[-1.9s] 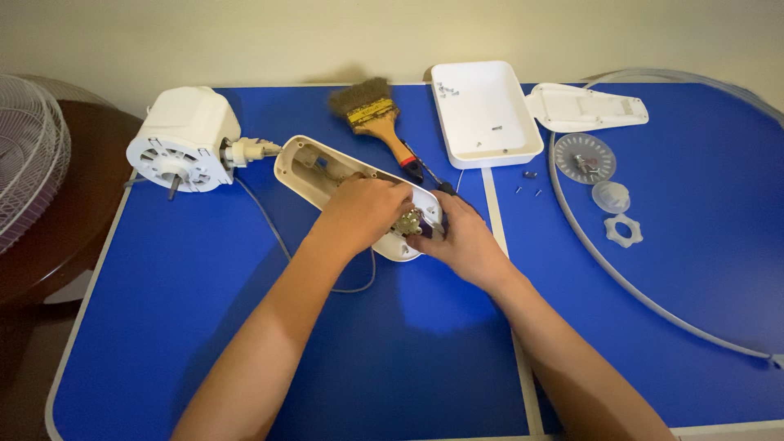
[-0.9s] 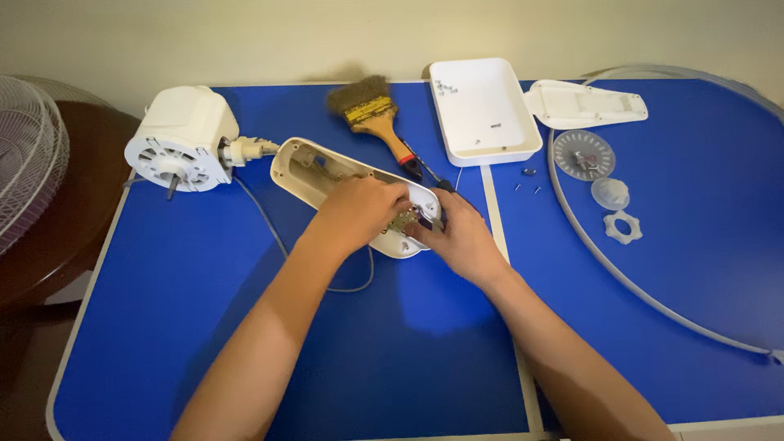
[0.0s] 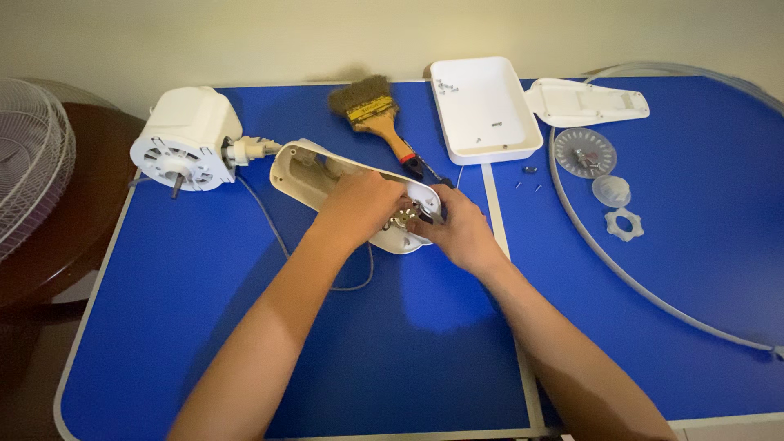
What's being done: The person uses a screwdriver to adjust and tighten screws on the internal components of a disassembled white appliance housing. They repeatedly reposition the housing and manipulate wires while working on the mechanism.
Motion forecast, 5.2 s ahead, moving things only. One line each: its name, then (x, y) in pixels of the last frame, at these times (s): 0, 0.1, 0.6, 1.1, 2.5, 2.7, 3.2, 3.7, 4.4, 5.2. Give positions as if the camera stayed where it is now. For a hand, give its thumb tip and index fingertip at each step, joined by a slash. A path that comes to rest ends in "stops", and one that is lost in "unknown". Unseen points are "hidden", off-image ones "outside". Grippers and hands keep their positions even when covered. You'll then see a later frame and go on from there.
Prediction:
white plastic fan housing with switch: (352, 195) (351, 194) (353, 192) (356, 184) (354, 182) (355, 183) (355, 176) (360, 178) stops
right hand: (409, 228)/(420, 199) (412, 228)/(422, 201) (418, 219)/(419, 209) (426, 201)/(427, 209) (426, 193)/(425, 196) (425, 192)/(422, 188) (516, 171)/(519, 165) (518, 183)/(522, 181) (470, 206)/(468, 194) (423, 224)/(420, 218)

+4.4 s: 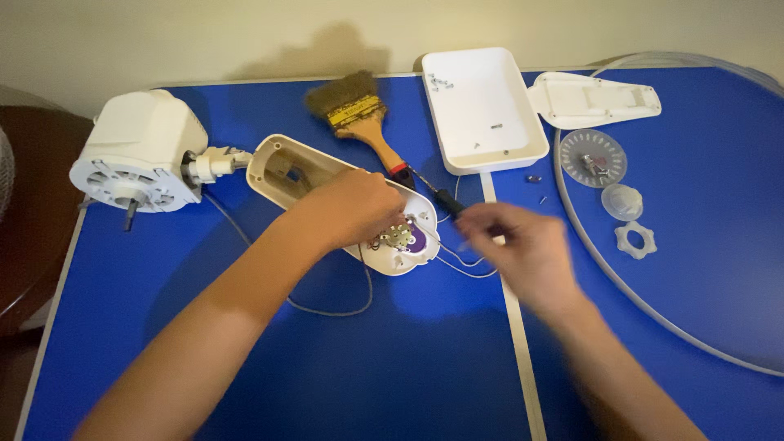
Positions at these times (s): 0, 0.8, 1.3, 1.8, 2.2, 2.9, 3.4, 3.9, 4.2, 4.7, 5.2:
white plastic fan housing with switch: (342, 203) (340, 204) (344, 204) (343, 203) (344, 201) (344, 183) stops
black and red screwdriver: (442, 197) (442, 197) (442, 197) (442, 197) (442, 197) (441, 201) (531, 216) (507, 243) (500, 243) (491, 250) (491, 251)
small metal screw: hidden hidden hidden hidden hidden hidden (425, 212) (408, 224) stops
left hand: (397, 223)/(381, 218) (397, 223)/(380, 217) (398, 228)/(382, 219) (399, 226)/(384, 218) (401, 228)/(384, 218) (400, 209)/(384, 199) stops
right hand: (470, 233)/(468, 219) (417, 251)/(413, 244) (413, 254)/(410, 248) (409, 254)/(406, 245) (417, 249)/(420, 237) (462, 227)/(473, 215) (595, 203)/(583, 207) (549, 247)/(555, 234) (539, 248)/(551, 229) (521, 259)/(543, 240) (519, 264)/(541, 241)

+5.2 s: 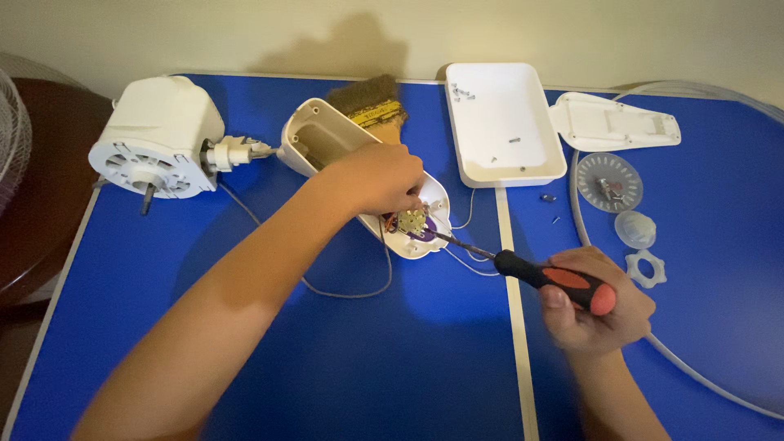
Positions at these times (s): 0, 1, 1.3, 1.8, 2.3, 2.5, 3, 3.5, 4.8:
black and red screwdriver: (514, 263) (518, 261) (519, 257) (512, 252) (519, 255) (529, 250) (523, 254) (526, 244) (523, 250)
right hand: (545, 279)/(566, 257) (554, 273)/(571, 256) (557, 269)/(572, 252) (550, 267)/(563, 248) (557, 269)/(568, 250) (574, 261)/(580, 244) (567, 267)/(572, 250) (582, 251)/(575, 238) (566, 259)/(574, 243)

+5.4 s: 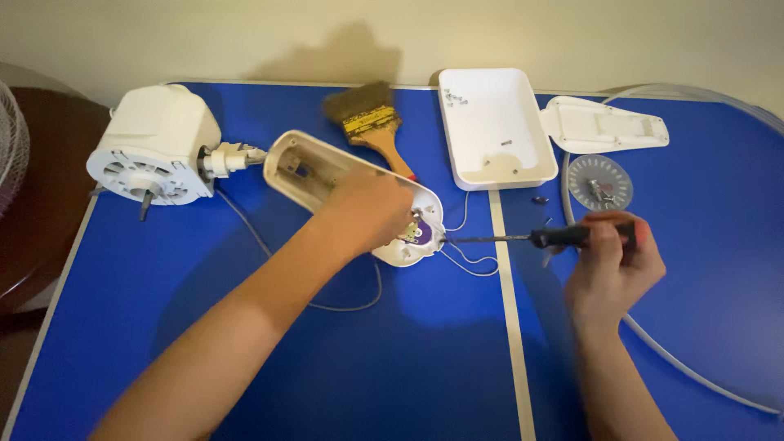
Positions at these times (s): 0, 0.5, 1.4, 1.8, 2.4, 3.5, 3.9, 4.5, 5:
white plastic fan housing with switch: (354, 197) (335, 226) (329, 258) (329, 258) (329, 258) (323, 257) (342, 228) (373, 196) (373, 191)
black and red screwdriver: (543, 238) (561, 221) (550, 241) (547, 245) (552, 244) (564, 225) (567, 221) (570, 212) (564, 202)
small metal screw: (439, 240) (446, 238) (430, 275) (433, 278) (428, 278) (442, 228) (447, 222) (449, 211) (452, 190)
left hand: (401, 215)/(390, 211) (400, 242)/(394, 221) (436, 291)/(434, 269) (432, 287)/(430, 272) (431, 293)/(432, 275) (348, 270)/(329, 235) (352, 224)/(350, 199) (399, 166)/(383, 159) (410, 191)/(411, 172)
right hand: (602, 223)/(591, 217) (630, 199)/(617, 196) (625, 215)/(604, 214) (620, 217)/(605, 213) (633, 222)/(613, 214) (639, 208)/(621, 212) (645, 207)/(624, 206) (641, 199)/(622, 198) (629, 193)/(615, 195)

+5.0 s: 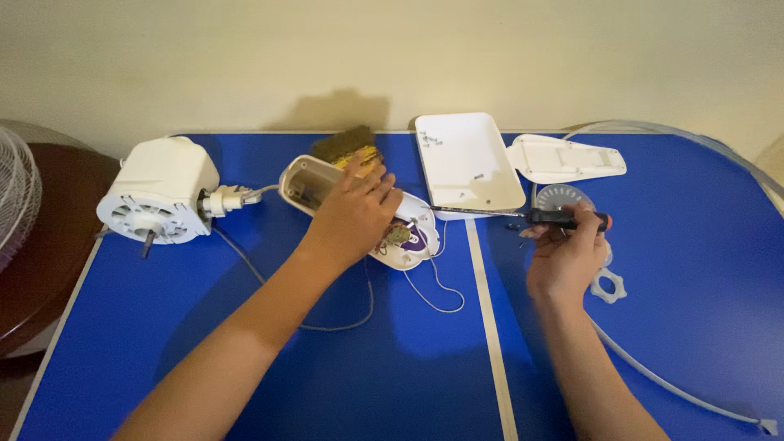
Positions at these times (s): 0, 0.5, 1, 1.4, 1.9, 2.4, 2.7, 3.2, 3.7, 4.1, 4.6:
black and red screwdriver: (530, 216) (532, 214) (523, 222) (502, 230) (516, 231) (496, 252) (464, 256) (443, 253) (434, 274) stops
small metal screw: (430, 208) (429, 210) (422, 220) (416, 233) (418, 250) hidden hidden hidden hidden hidden hidden
right hand: (585, 206)/(574, 208) (589, 201)/(569, 202) (572, 210)/(564, 207) (544, 213)/(539, 214) (562, 207)/(552, 211) (517, 205)/(510, 214) (470, 211)/(471, 218) (462, 218)/(475, 217) (415, 245)/(414, 240) (410, 238)/(410, 235) (408, 225)/(410, 211)

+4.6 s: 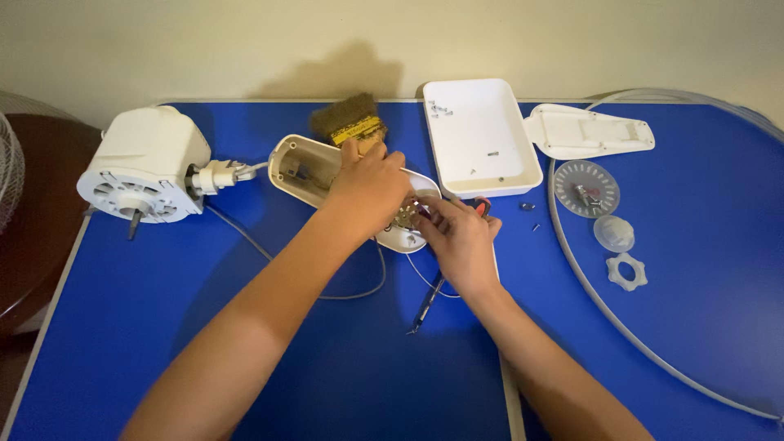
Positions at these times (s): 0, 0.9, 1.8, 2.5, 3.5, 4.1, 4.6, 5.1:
left hand: (396, 193)/(396, 196) (393, 243)/(411, 198) (397, 227)/(416, 202) (403, 220)/(416, 198) (404, 211)/(408, 200) (412, 217)/(413, 192) stops
right hand: (417, 222)/(419, 205) (420, 220)/(416, 215) (420, 216)/(418, 216) (429, 211)/(429, 211) (424, 225)/(423, 222) stops

